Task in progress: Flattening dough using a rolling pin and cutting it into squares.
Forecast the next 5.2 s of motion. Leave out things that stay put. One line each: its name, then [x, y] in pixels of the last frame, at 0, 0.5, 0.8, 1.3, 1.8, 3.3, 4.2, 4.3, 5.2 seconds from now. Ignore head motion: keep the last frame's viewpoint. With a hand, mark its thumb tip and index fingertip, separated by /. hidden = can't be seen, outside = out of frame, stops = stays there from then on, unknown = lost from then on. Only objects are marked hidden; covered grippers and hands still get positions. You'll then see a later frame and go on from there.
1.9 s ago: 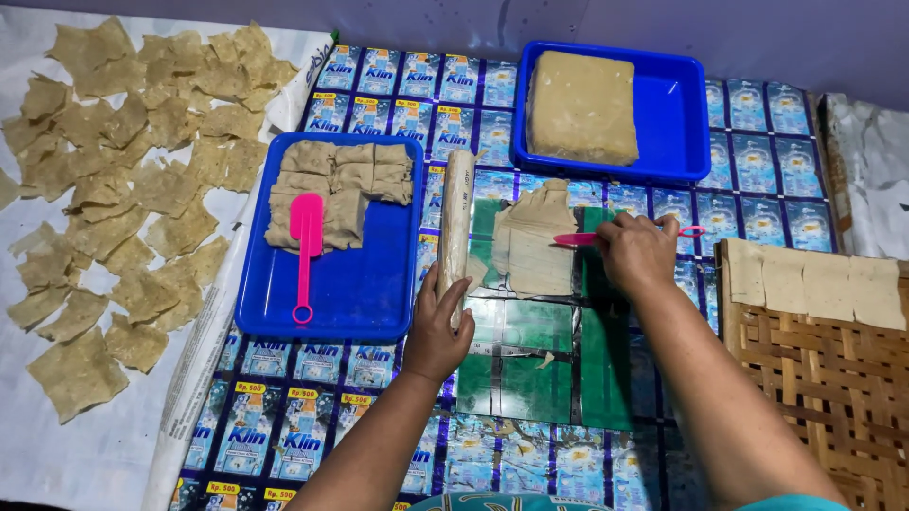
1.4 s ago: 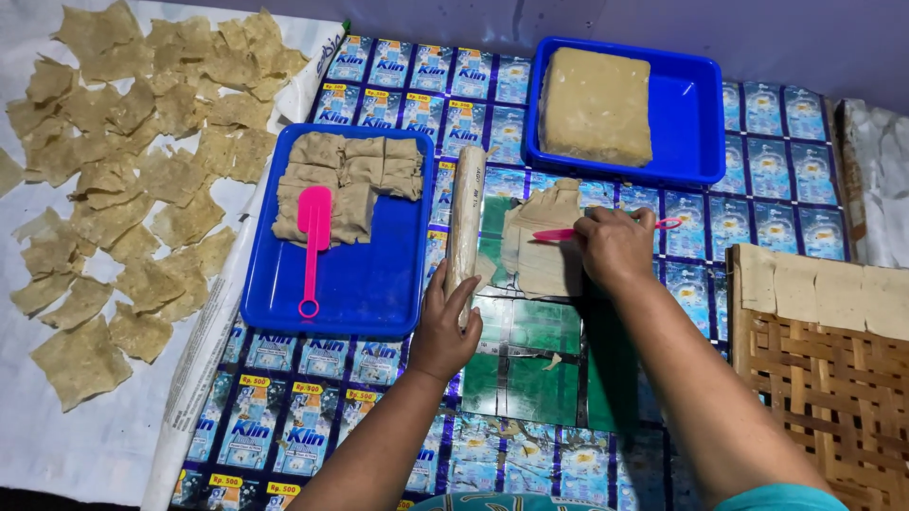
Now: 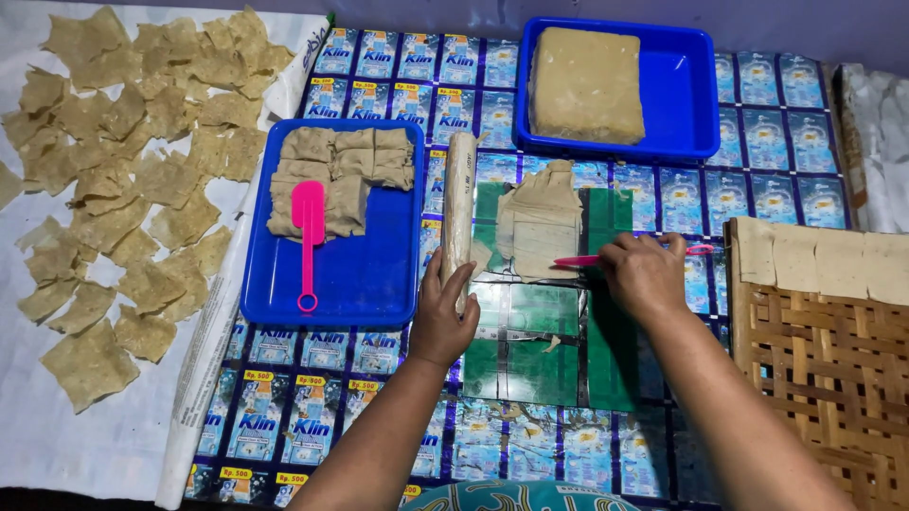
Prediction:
pink plastic spatula: [635, 255] [599, 254] [583, 265] [619, 309] [573, 316] [611, 278] [623, 294] stops
cut dough square: [545, 244] [545, 244] [545, 244] [545, 244] [545, 244] [538, 248] [570, 273] [581, 282] outside
left hand: [470, 296]/[474, 264] [468, 296]/[473, 265] [469, 298]/[473, 266] [469, 299]/[473, 267] [469, 300]/[473, 269] [555, 276]/[548, 256] [551, 262]/[549, 258] [558, 273]/[557, 268] [676, 417]/[687, 380]
right hand: [604, 265]/[609, 264] [571, 269]/[575, 265] [560, 274]/[558, 269] [617, 307]/[624, 316] [574, 320]/[571, 310] [607, 265]/[610, 273] [606, 266]/[594, 264] [615, 282]/[612, 279] outside

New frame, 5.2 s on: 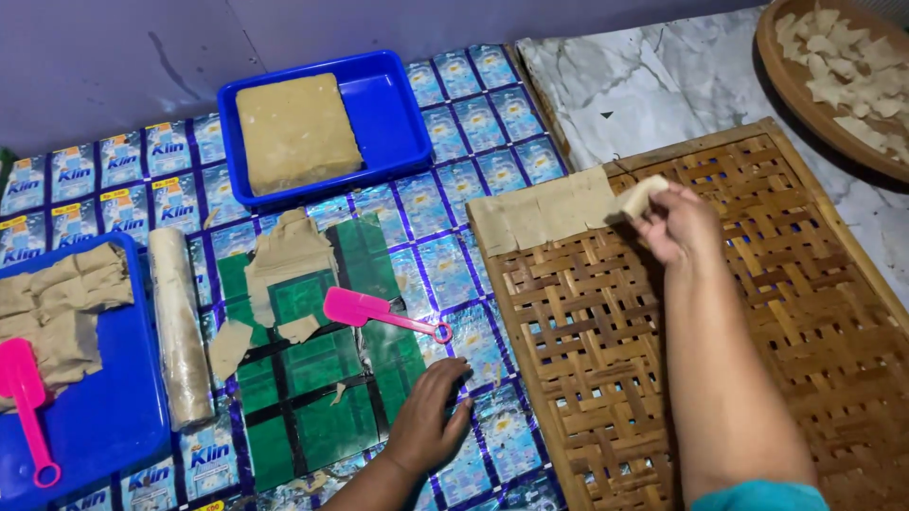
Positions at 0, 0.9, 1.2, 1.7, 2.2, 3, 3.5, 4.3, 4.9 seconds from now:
pink plastic spatula: [385, 315] [385, 315] [385, 315] [385, 315] [383, 313] [363, 301] [411, 231] [302, 208] [302, 208]
plastic-wrapped rolling pin: [180, 328] [180, 328] [180, 328] [180, 328] [180, 328] [180, 328] [174, 311] [158, 305] [176, 302]
left hand: [468, 404]/[466, 367] [474, 397]/[476, 363] [475, 397]/[476, 365] [471, 398]/[472, 366] [426, 361]/[431, 337] [280, 378]/[278, 344] [237, 310]/[203, 276] [272, 270]/[251, 248] [230, 308]/[168, 267]
right hand: [660, 192]/[658, 184] [656, 198]/[659, 190] [662, 203]/[662, 190] [664, 213]/[679, 196] [430, 326]/[424, 303] [401, 305]/[402, 298] [447, 244]/[455, 240] [306, 253]/[318, 222] [325, 281]/[322, 230]

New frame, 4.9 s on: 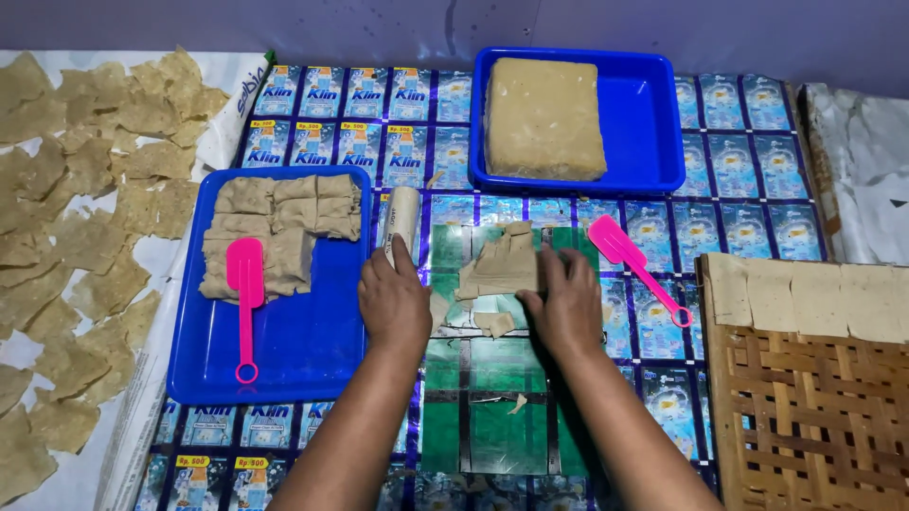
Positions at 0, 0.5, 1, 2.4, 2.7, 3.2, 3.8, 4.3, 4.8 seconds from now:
plastic-wrapped rolling pin: [395, 277] [429, 290] [552, 265] [514, 259] [511, 262] [509, 272] [506, 288] [508, 280] [510, 251]
left hand: [424, 291]/[394, 240] [442, 307]/[424, 261] [469, 243]/[466, 234] [468, 228]/[458, 238] [467, 225]/[453, 243] [460, 241]/[454, 255] [460, 269]/[457, 260] [466, 258]/[460, 234] [461, 187]/[452, 158]
right hand: [523, 296]/[542, 247] [520, 239]/[524, 215] [638, 233]/[655, 264] [552, 219]/[571, 236] [550, 221]/[567, 246] [553, 236]/[557, 251] [553, 267]/[560, 237] [546, 254]/[550, 223] [542, 183]/[569, 141]

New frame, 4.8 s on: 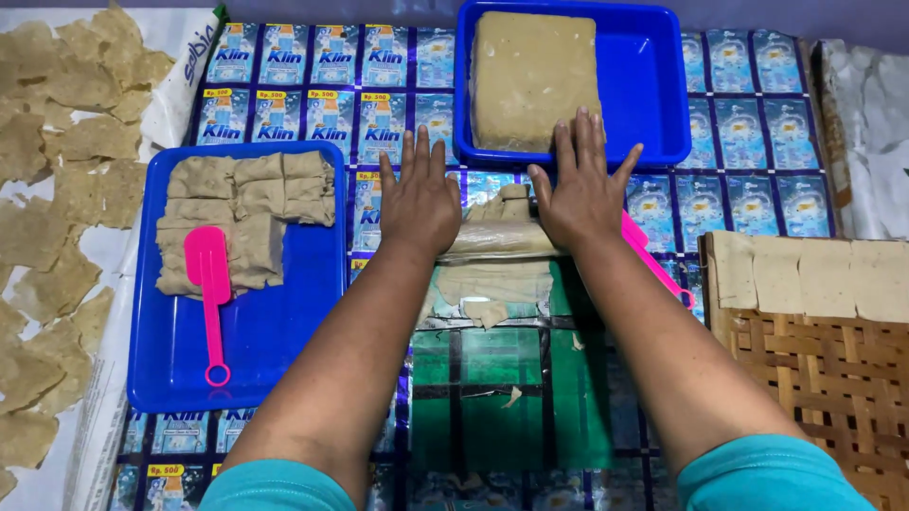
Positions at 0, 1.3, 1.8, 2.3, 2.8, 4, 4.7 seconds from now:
pink plastic spatula: [645, 253] [645, 253] [645, 253] [645, 253] [645, 253] [645, 253] [618, 250]
plastic-wrapped rolling pin: [500, 240] [496, 277] [499, 281] [502, 244] [505, 239] [495, 298] [447, 250]
left hand: [449, 174]/[440, 144] [447, 257]/[437, 226] [457, 272]/[448, 235] [450, 198]/[444, 161] [447, 181]/[439, 144] [463, 308]/[447, 269] [438, 308]/[400, 276]
right hand: [532, 169]/[559, 125] [528, 254]/[544, 216] [533, 267]/[551, 228] [539, 185]/[553, 145] [537, 164]/[554, 118] [526, 292]/[543, 247] [611, 255]/[614, 222]

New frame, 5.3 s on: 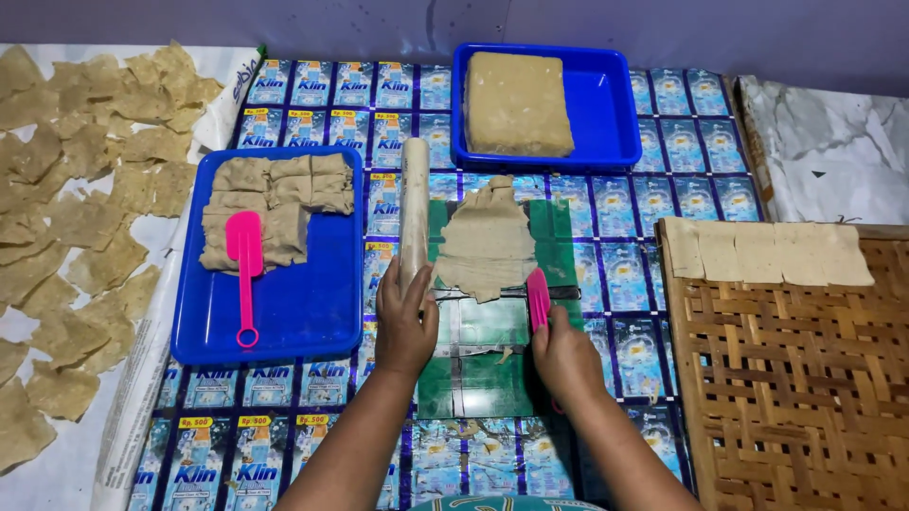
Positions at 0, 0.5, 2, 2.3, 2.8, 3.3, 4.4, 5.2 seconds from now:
pink plastic spatula: [544, 334] [535, 334] [476, 337] [471, 328] [465, 290] [550, 238] [559, 220] [532, 224]
right hand: [541, 331]/[548, 321] [533, 328]/[540, 320] [476, 335]/[483, 327] [471, 323]/[478, 317] [467, 286]/[474, 281] [538, 250]/[536, 234] [540, 229]/[543, 231] [512, 239]/[515, 235]

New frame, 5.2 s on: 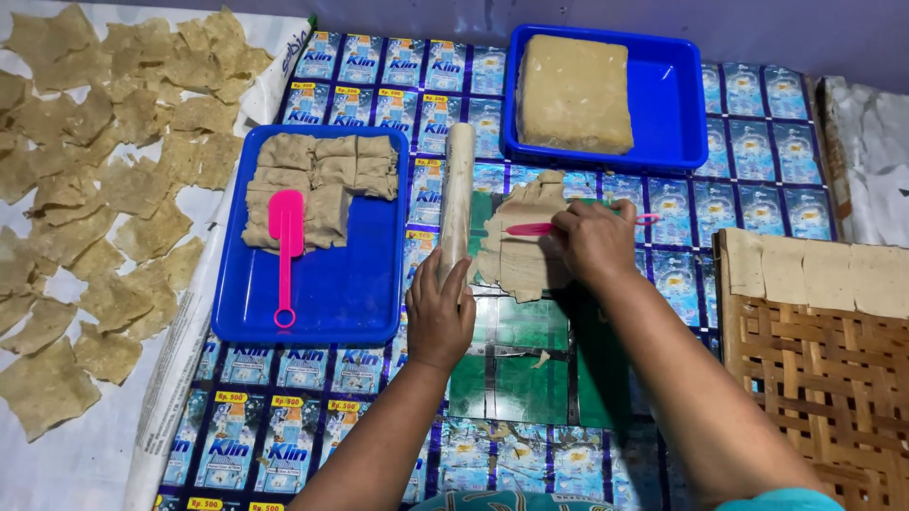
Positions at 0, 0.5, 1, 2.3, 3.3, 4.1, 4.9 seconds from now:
pink plastic spatula: [582, 224] [641, 269] [625, 268] [637, 326] [604, 328] [631, 342] [621, 300]
left hand: [466, 290]/[469, 260] [466, 289]/[470, 260] [465, 290]/[470, 262] [466, 291]/[468, 262] [465, 291]/[468, 262] [511, 284]/[522, 247] [529, 249]/[524, 245]
right hand: [555, 238]/[559, 233] [615, 279]/[618, 275] [599, 275]/[602, 275] [607, 312]/[608, 315] [597, 318]/[603, 325] [621, 342]/[606, 334] [605, 299]/[597, 292]

